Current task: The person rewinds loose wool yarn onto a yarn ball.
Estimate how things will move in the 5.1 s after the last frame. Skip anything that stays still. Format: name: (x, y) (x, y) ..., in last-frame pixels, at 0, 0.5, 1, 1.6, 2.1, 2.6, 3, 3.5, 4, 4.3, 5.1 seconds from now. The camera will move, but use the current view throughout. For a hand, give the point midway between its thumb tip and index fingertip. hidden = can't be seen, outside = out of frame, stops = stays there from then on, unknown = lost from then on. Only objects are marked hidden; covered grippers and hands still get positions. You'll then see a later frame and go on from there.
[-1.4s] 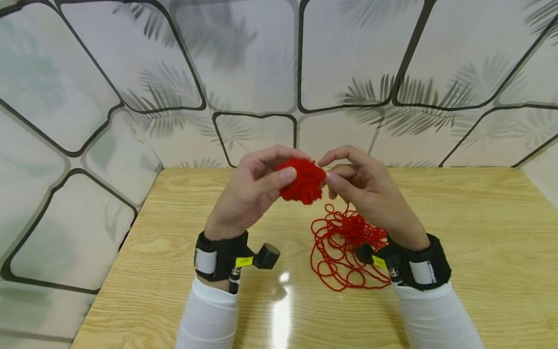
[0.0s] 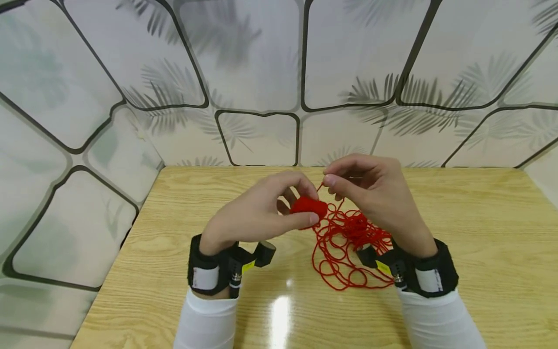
red yarn ball: (310, 209) (292, 151) (304, 186) (324, 206) (324, 197) (325, 199) (320, 188) (305, 154) (301, 155) (310, 192) (304, 165)
left hand: (316, 204) (287, 140) (304, 173) (328, 194) (329, 187) (331, 199) (329, 181) (302, 147) (299, 147) (311, 178) (304, 160)
right hand: (327, 180) (323, 190) (337, 174) (342, 169) (342, 170) (342, 170) (334, 176) (323, 190) (322, 189) (330, 182) (333, 178)

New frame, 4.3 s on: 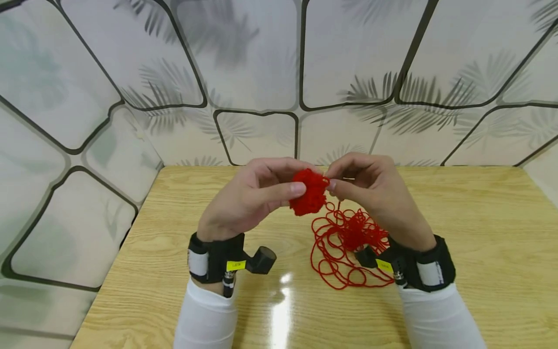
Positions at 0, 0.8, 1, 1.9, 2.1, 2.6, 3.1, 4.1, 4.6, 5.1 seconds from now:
red yarn ball: (308, 191) (302, 165) (301, 158) (336, 191) (340, 183) (304, 145) (306, 155) (341, 173) (317, 161) (315, 162)
left hand: (309, 178) (302, 160) (304, 155) (340, 185) (337, 178) (298, 145) (305, 154) (331, 169) (315, 159) (314, 158)
right hand: (329, 181) (331, 177) (330, 178) (358, 163) (354, 161) (322, 181) (322, 190) (343, 162) (331, 170) (335, 165)

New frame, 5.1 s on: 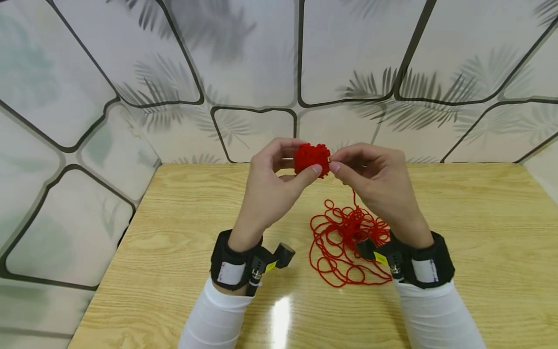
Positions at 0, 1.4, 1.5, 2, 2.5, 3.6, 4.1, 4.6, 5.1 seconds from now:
red yarn ball: (312, 160) (308, 157) (306, 155) (303, 150) (301, 149) (310, 160) (300, 145) (313, 158) (302, 145)
left hand: (312, 156) (310, 154) (308, 153) (297, 153) (294, 142) (304, 151) (296, 141) (308, 151) (300, 142)
right hand: (333, 163) (325, 174) (322, 175) (318, 177) (320, 177) (332, 173) (341, 172) (335, 171) (336, 172)

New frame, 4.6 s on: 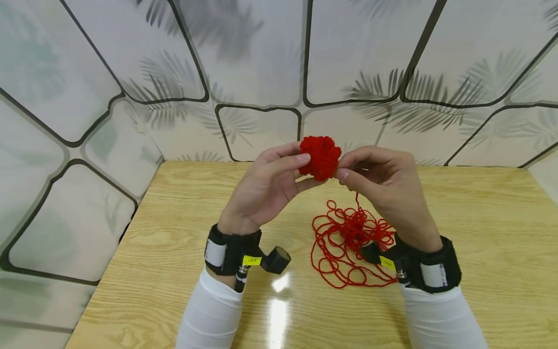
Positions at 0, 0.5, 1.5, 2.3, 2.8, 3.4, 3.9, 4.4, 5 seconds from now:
red yarn ball: (319, 158) (308, 145) (324, 165) (324, 169) (315, 147) (312, 153) (319, 156) (333, 173) (324, 156)
left hand: (314, 150) (306, 142) (317, 157) (323, 166) (308, 145) (307, 140) (313, 145) (328, 164) (322, 161)
right hand: (341, 171) (342, 172) (335, 174) (342, 168) (319, 182) (328, 177) (338, 170) (346, 163) (345, 161)

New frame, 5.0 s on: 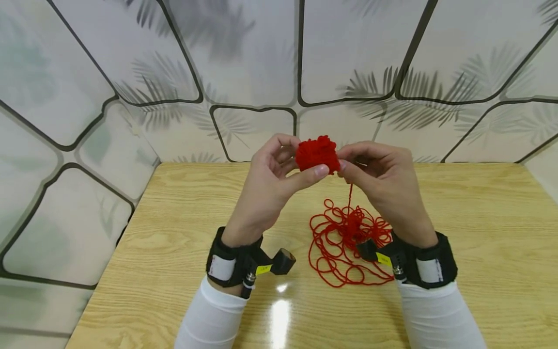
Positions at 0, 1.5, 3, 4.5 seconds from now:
red yarn ball: (317, 156) (310, 149) (323, 178) (328, 159)
left hand: (315, 162) (307, 146) (328, 177) (333, 160)
right hand: (339, 161) (327, 166) (340, 173) (337, 160)

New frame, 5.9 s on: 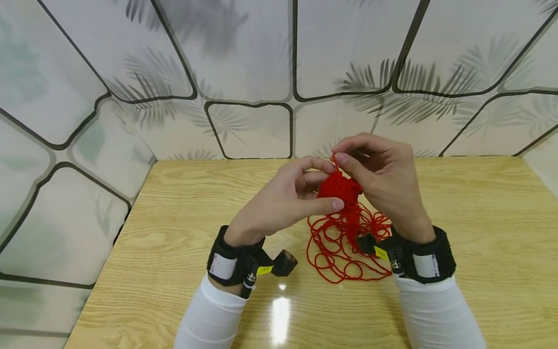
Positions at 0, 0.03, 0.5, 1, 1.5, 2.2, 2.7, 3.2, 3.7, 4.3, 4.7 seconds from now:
red yarn ball: (339, 192) (339, 192) (331, 173) (313, 147) (316, 159) (329, 180) (323, 186) (308, 154) (305, 148) (301, 141) (316, 159)
left hand: (338, 187) (338, 186) (329, 167) (311, 143) (315, 152) (325, 173) (325, 183) (307, 151) (297, 142) (292, 139) (305, 152)
right hand: (336, 155) (336, 155) (333, 154) (319, 165) (342, 147) (336, 157) (332, 166) (318, 174) (312, 183) (307, 189) (314, 175)

